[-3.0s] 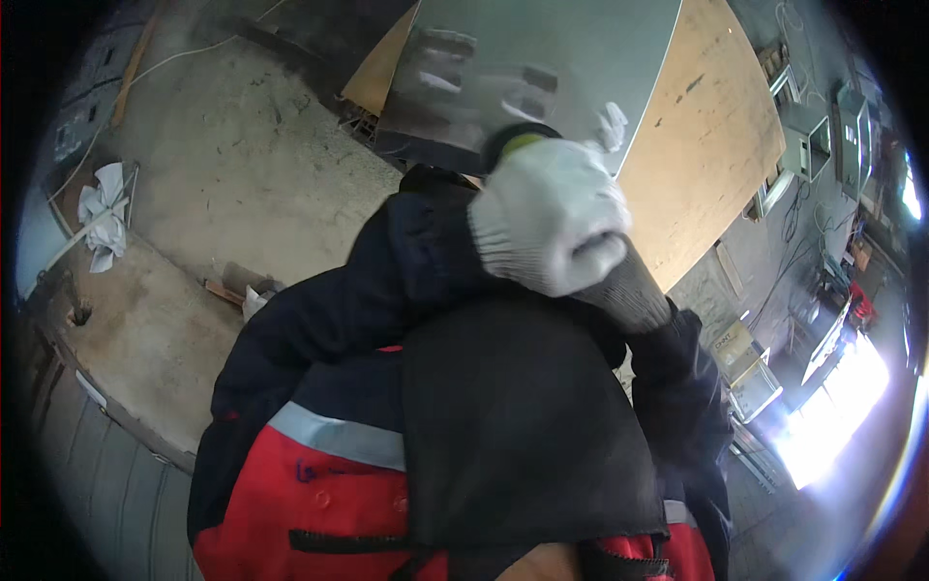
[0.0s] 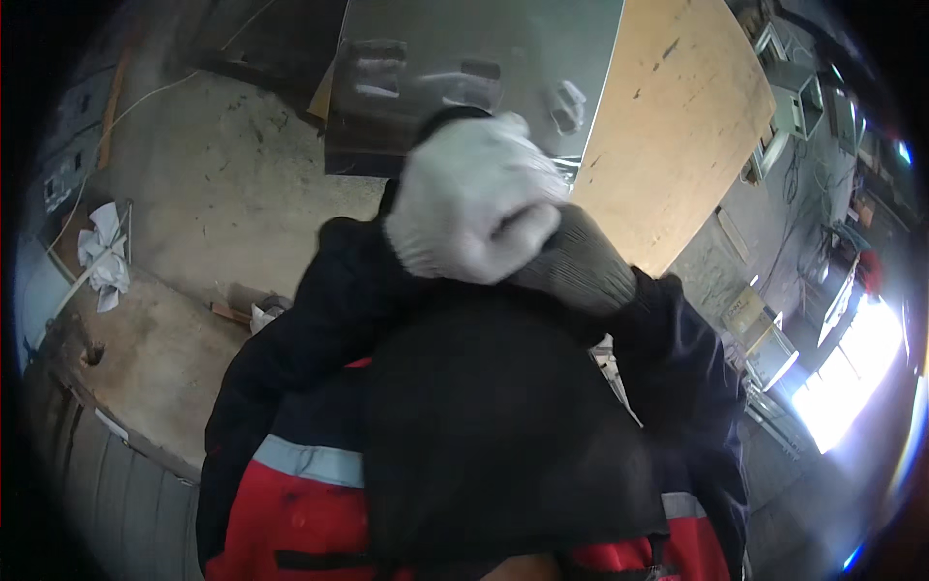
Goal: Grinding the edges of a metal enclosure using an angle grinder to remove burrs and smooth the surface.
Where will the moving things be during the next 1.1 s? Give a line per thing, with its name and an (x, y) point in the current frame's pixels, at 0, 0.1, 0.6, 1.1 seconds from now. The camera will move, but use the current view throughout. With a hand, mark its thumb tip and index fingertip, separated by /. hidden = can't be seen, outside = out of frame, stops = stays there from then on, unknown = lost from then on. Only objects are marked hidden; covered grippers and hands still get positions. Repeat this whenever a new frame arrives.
angle grinder: (462, 128) (384, 112) (407, 124) (522, 153)
left hand: (546, 211)/(567, 201) (440, 173)/(472, 154) (467, 177)/(490, 166) (590, 228)/(611, 218)
right hand: (505, 265)/(502, 226) (422, 245)/(426, 200) (451, 262)/(457, 219) (552, 286)/(548, 249)

